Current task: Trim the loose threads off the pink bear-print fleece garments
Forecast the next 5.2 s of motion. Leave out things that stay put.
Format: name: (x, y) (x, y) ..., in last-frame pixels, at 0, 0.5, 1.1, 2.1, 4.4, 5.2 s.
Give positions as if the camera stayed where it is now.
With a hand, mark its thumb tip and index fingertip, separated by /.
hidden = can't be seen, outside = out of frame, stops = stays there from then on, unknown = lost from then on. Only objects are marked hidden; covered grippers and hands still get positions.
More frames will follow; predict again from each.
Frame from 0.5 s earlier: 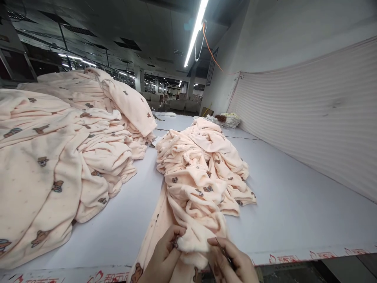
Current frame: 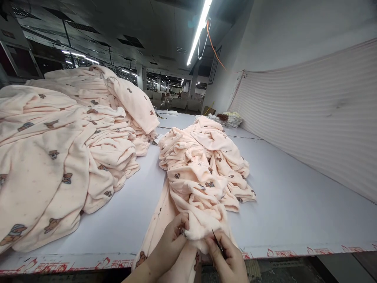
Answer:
pink bear-print fleece garment: (193, 228) (190, 228) (184, 228) (182, 225) (179, 233) (176, 229)
black thread snips: (220, 245) (175, 267) (199, 232) (190, 235) (174, 246) (185, 223)
left hand: (191, 233)/(186, 234) (189, 213)/(190, 207) (170, 236)/(175, 233) (170, 236)/(171, 231) (156, 258)/(156, 252) (156, 226)/(166, 232)
right hand: (207, 237)/(204, 242) (169, 275)/(170, 266) (191, 231)/(190, 230) (188, 236)/(185, 230) (168, 247)/(164, 246) (188, 224)/(186, 222)

